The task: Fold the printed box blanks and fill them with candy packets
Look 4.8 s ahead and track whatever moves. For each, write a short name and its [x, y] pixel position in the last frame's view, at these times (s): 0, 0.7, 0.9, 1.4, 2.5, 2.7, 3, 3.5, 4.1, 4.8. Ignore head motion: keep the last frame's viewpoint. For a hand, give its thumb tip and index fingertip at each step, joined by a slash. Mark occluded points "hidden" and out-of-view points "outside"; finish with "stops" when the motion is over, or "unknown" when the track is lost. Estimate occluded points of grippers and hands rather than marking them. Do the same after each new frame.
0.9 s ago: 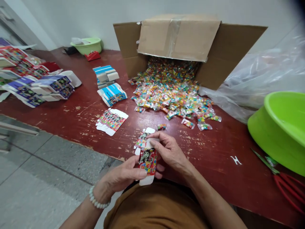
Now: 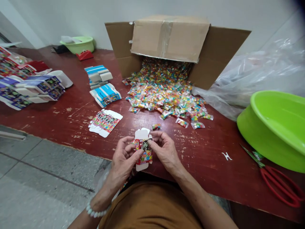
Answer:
colorful printed candy box: [143, 151] [146, 159] [149, 154] [152, 154] [136, 172] [133, 175] [161, 162] [159, 156] [159, 161] [162, 161]
clear candy packet: [156, 127] [156, 127] [156, 127] [156, 127] [162, 123] [160, 140] [165, 149] hidden hidden hidden
left hand: [146, 150]/[136, 140] [149, 145]/[142, 139] [151, 140]/[153, 144] [154, 137]/[158, 156] unknown
right hand: [146, 142]/[149, 136] [150, 143]/[150, 142] [153, 140]/[152, 142] [157, 141]/[155, 141] [162, 127]/[158, 126] [162, 139]/[158, 135] [164, 148]/[164, 148] [170, 143]/[168, 140] [169, 150]/[160, 151] [164, 150]/[163, 151]

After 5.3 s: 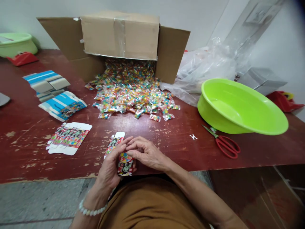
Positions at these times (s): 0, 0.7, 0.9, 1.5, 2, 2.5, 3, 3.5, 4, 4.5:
colorful printed candy box: [114, 144] [117, 154] [120, 154] [133, 157] [139, 147] [139, 142] [140, 146] [140, 153] stops
right hand: [126, 154]/[124, 154] [119, 150]/[122, 137] [126, 140]/[127, 136] [133, 140]/[134, 131] [139, 141]/[138, 139] [142, 139]/[146, 130] [142, 138]/[139, 131] [140, 138]/[141, 138] [138, 140]/[137, 139] [139, 138]/[139, 140]

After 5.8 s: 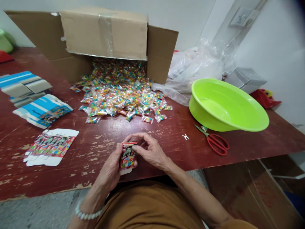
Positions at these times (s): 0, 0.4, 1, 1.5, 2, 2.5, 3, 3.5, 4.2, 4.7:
colorful printed candy box: [128, 156] [131, 167] [129, 160] [129, 154] [138, 160] [136, 159] [137, 160] [136, 162] [133, 162] [137, 165]
clear candy packet: hidden hidden [167, 112] [146, 136] [143, 145] hidden hidden hidden hidden hidden
left hand: [126, 143]/[134, 138] [135, 154]/[134, 144] unknown
right hand: [133, 146]/[130, 139] [141, 137]/[136, 135] [167, 111]/[169, 111] [150, 134]/[149, 127] [146, 141]/[142, 141] [137, 148]/[135, 142] [139, 150]/[136, 151] [138, 150]/[136, 151] [136, 150]/[137, 150] [137, 152]/[138, 152]

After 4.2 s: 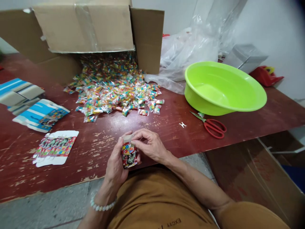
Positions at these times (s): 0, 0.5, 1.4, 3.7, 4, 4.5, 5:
colorful printed candy box: hidden hidden hidden [128, 156] [124, 153] [132, 146] [139, 149]
left hand: [126, 136]/[132, 131] [131, 135]/[139, 133] [130, 136]/[137, 134] [136, 160]/[140, 160] [137, 153]/[137, 152] [135, 147]/[120, 135] [140, 137]/[133, 135]

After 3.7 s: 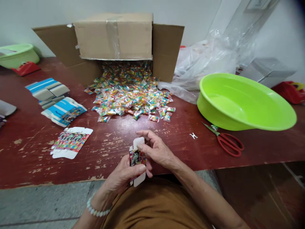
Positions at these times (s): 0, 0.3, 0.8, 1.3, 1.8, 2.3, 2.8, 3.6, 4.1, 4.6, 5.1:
colorful printed candy box: [138, 161] [135, 157] [142, 152] [149, 155] [148, 157] [147, 154] [144, 155] [128, 179] [137, 159] [136, 158] [132, 160]
clear candy packet: [167, 117] [167, 117] [167, 117] [167, 117] [167, 117] [167, 117] [167, 117] [162, 118] [138, 143] hidden hidden
left hand: [146, 166]/[149, 167] [148, 159]/[146, 158] [146, 153]/[132, 138] [151, 143]/[144, 140] [148, 137]/[153, 145] [148, 136]/[152, 145] [144, 135]/[148, 138] [132, 183]/[134, 174] [144, 156]/[141, 143] [139, 145]/[136, 135] [127, 137]/[139, 136]

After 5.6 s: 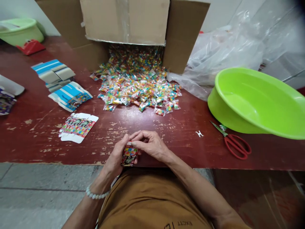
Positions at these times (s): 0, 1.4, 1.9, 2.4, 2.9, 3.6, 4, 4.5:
colorful printed candy box: hidden [114, 138] [140, 154] [137, 139] [143, 140] [144, 147] [142, 147] [141, 149]
left hand: [129, 134]/[141, 132] [120, 144]/[107, 134] [146, 165]/[155, 158] [151, 144]/[148, 142] [142, 142]/[134, 131] [143, 134]/[141, 131] [141, 130]/[148, 131] [140, 129]/[145, 129]
right hand: [130, 144]/[132, 146] [136, 138]/[137, 129] [141, 135]/[136, 131] [144, 136]/[144, 136] [146, 134]/[143, 128] [149, 132]/[150, 134] [142, 135]/[142, 136] [142, 138]/[140, 140]

